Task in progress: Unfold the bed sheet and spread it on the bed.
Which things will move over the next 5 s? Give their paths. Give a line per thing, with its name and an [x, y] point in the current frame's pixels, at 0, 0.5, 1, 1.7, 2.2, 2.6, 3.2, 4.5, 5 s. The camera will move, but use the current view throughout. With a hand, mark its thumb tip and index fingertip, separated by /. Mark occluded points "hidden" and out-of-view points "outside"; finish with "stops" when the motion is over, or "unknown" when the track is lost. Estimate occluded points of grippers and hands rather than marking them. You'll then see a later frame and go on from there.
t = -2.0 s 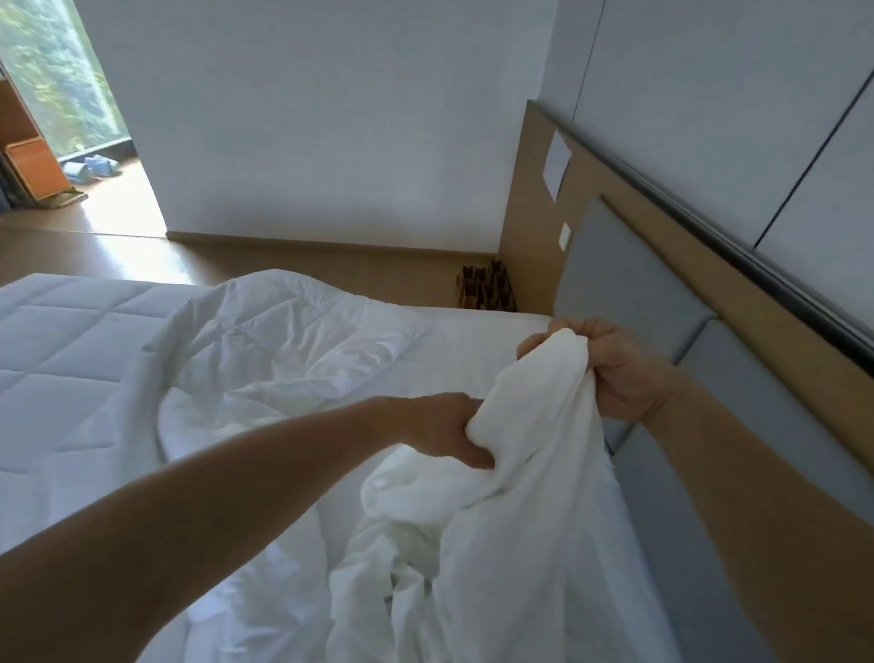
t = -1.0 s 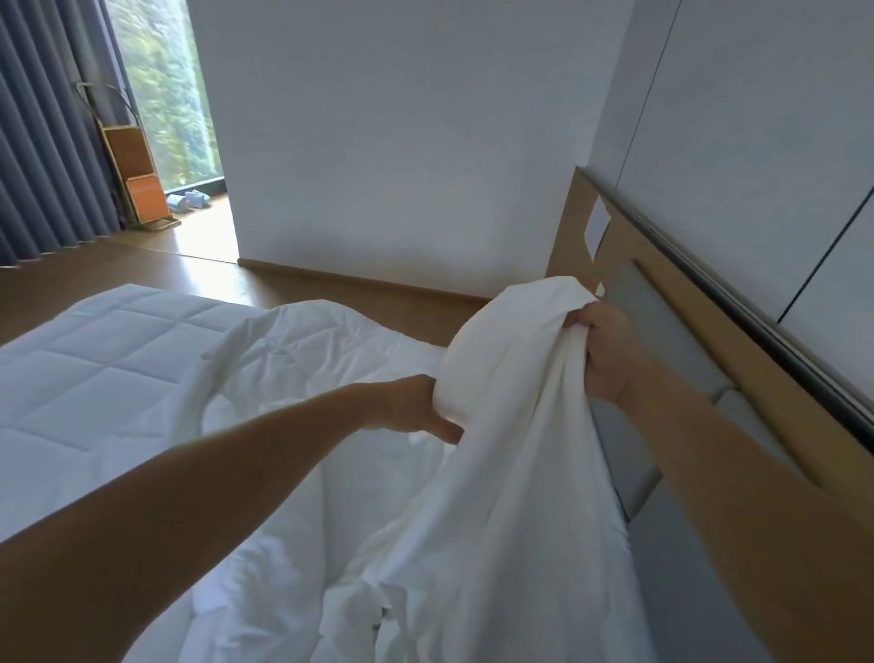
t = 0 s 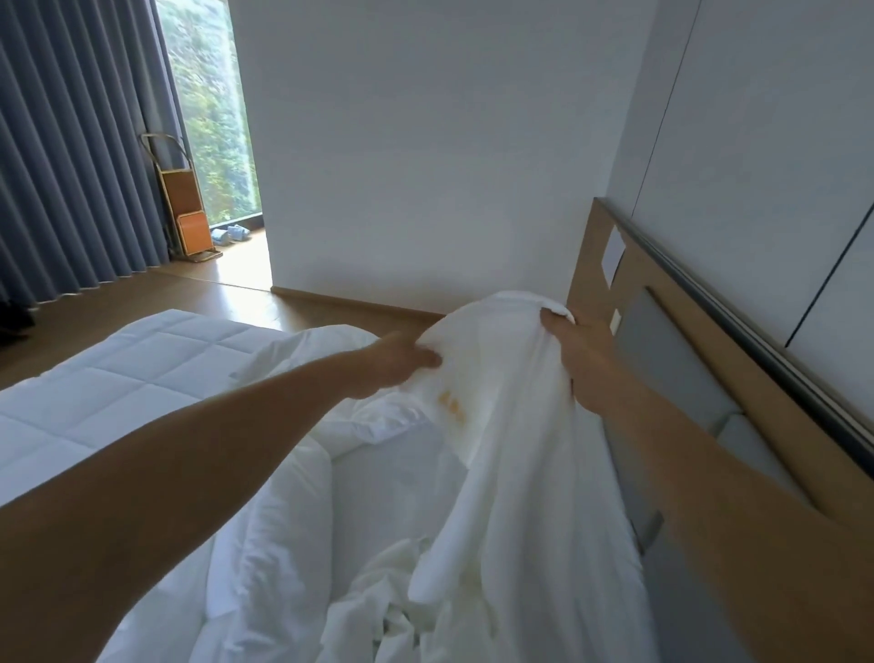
white bed sheet: [512, 506] [494, 496] [472, 509] [457, 532] [467, 569] [464, 573] [468, 564] [457, 602] [451, 609]
left hand: [441, 362]/[443, 357] [461, 278]/[445, 296] [383, 255]/[384, 271] [402, 336]/[418, 337] [449, 426]/[457, 406] [445, 429]/[468, 408] [422, 389]/[423, 388] [434, 579]/[454, 526] [448, 564]/[447, 535]
right hand: [542, 310]/[540, 322] [575, 309]/[578, 329] [523, 437]/[533, 448] [479, 429]/[486, 427] [474, 420]/[462, 414] [478, 434]/[456, 411] [527, 397]/[527, 392] [499, 553]/[506, 506] [493, 543]/[498, 547]

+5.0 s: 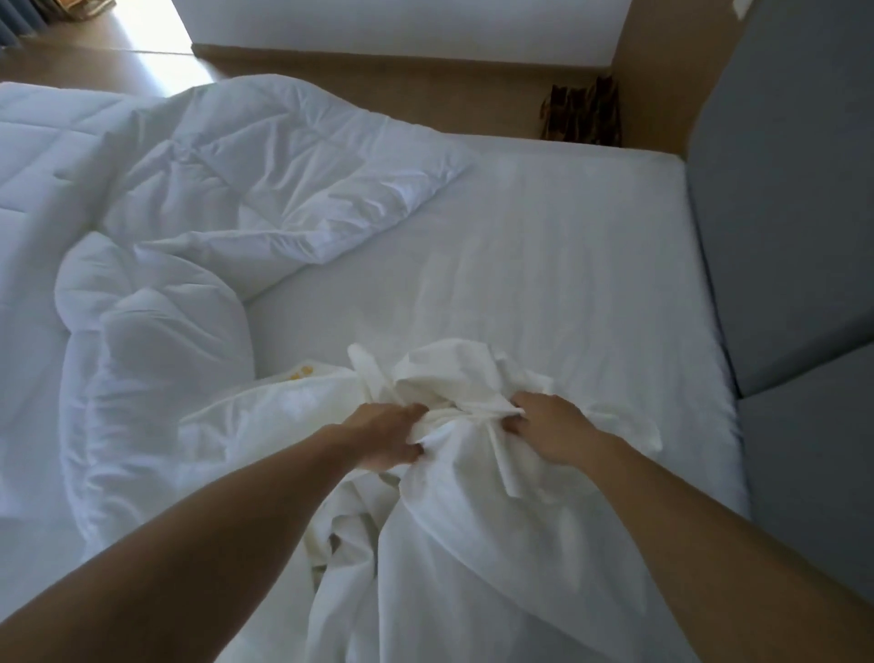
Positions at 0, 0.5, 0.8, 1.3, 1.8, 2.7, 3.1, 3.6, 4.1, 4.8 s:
white bed sheet: [437, 499] [436, 525] [413, 601] [442, 585] [450, 577] outside [469, 631] outside outside [520, 465]
left hand: [427, 448]/[428, 399] [163, 226]/[158, 231] [267, 336]/[255, 306] [440, 452]/[413, 384] [388, 400]/[372, 397] [255, 557]/[260, 491] [456, 542]/[450, 440] [349, 361]/[356, 332] [275, 648]/[222, 485] [349, 294]/[352, 298]
right hand: [500, 413]/[509, 412] outside [801, 418]/[813, 424] [510, 462]/[553, 410] [602, 437]/[598, 442] outside [504, 588]/[578, 492] outside outside/[716, 596] [685, 408]/[684, 390]

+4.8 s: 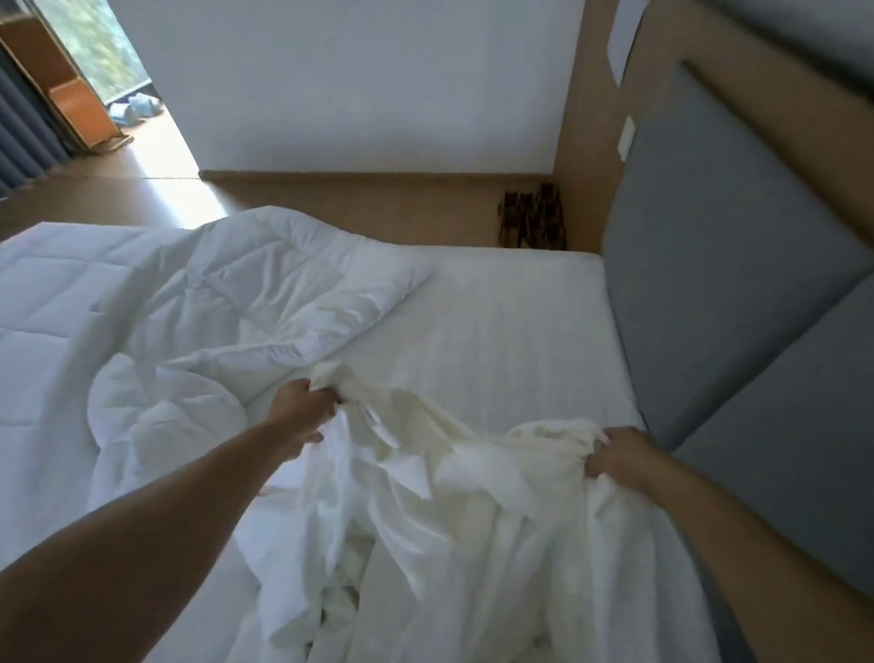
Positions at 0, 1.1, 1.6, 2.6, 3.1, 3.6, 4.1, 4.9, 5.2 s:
white bed sheet: [464, 526] [452, 431] [429, 434] outside [430, 662] outside outside outside outside
left hand: [330, 400]/[333, 403] [352, 553]/[283, 515] [356, 552]/[326, 494] outside outside outside outside outside outside
right hand: [582, 470]/[582, 456] [569, 537]/[638, 544] [609, 239]/[654, 210] outside outside outside outside outside outside

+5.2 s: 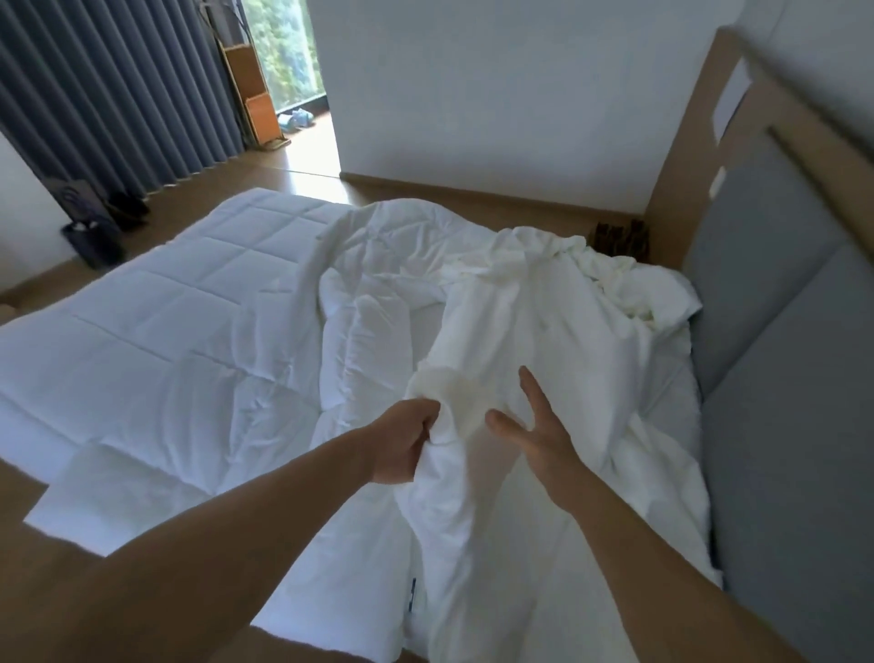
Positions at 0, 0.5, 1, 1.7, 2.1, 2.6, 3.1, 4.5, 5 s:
white bed sheet: [546, 424] [444, 414] [404, 445] [421, 436] [435, 410] [419, 397] [422, 416] [425, 396] [424, 412]
left hand: [444, 430]/[468, 427] [379, 413]/[387, 455] [371, 397]/[381, 394] [364, 421]/[378, 418] [371, 420]/[381, 421] [362, 409]/[371, 413] [362, 418]/[373, 423] [373, 407]/[369, 411] [334, 397]/[347, 391]
right hand: [481, 411]/[518, 367] [380, 465]/[375, 468] [327, 538]/[330, 546] [374, 425]/[388, 430] [379, 425]/[392, 447] [363, 420]/[365, 436] [354, 460]/[363, 455] [386, 416]/[376, 424] [438, 400]/[419, 396]

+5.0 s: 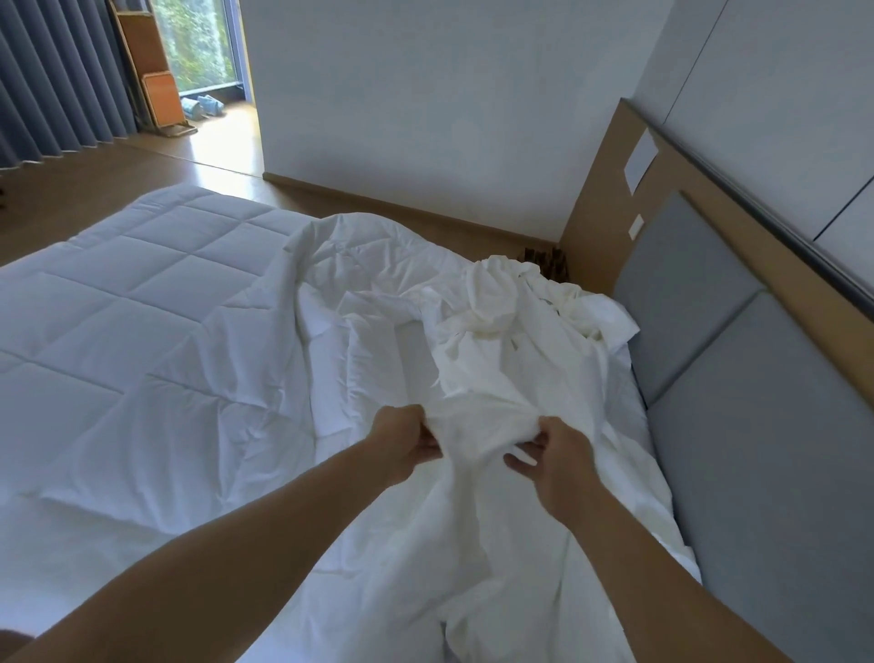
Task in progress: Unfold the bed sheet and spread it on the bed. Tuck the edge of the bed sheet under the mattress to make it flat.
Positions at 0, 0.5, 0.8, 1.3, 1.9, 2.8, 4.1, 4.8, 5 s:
white bed sheet: [526, 437] [515, 443] [512, 441] [511, 486] [556, 554] [506, 491] [597, 429] [584, 428] [585, 427]
left hand: [425, 427]/[438, 421] [439, 479]/[422, 430] [478, 468]/[482, 465] [459, 473]/[482, 465] [452, 613]/[448, 609] [353, 508]/[346, 505] [476, 464]/[446, 454] [434, 460]/[453, 453] [490, 491]/[474, 475]
right hand: [535, 426]/[517, 423] [532, 390]/[527, 383] [525, 343]/[514, 340] [462, 407]/[462, 424] [492, 469]/[514, 475] [362, 501]/[374, 472] [475, 430]/[471, 450] [482, 417]/[479, 435] [478, 425]/[463, 432]

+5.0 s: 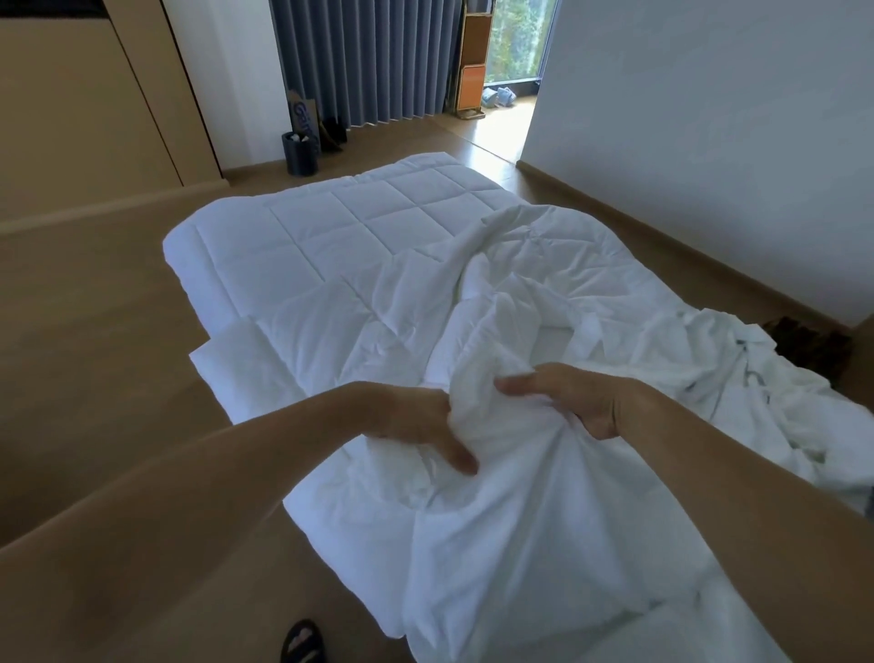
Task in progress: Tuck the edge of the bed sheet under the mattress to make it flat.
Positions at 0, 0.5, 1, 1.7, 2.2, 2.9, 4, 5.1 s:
white bed sheet: [621, 478] [628, 500] [631, 490] [633, 463] [556, 479] [529, 451] [605, 504] [541, 459]
left hand: [472, 467]/[476, 451] [478, 477]/[493, 362] [452, 432]/[458, 435] [459, 434]/[472, 438] [438, 402]/[441, 412] [366, 455]/[381, 449] [435, 488]/[432, 472] [391, 392]/[426, 371]
right hand: [492, 400]/[487, 407] [494, 461]/[487, 451] [505, 451]/[500, 437] [489, 415]/[501, 388] [477, 442]/[463, 449] [387, 464]/[414, 357] [464, 512]/[451, 475] [441, 419]/[434, 413]

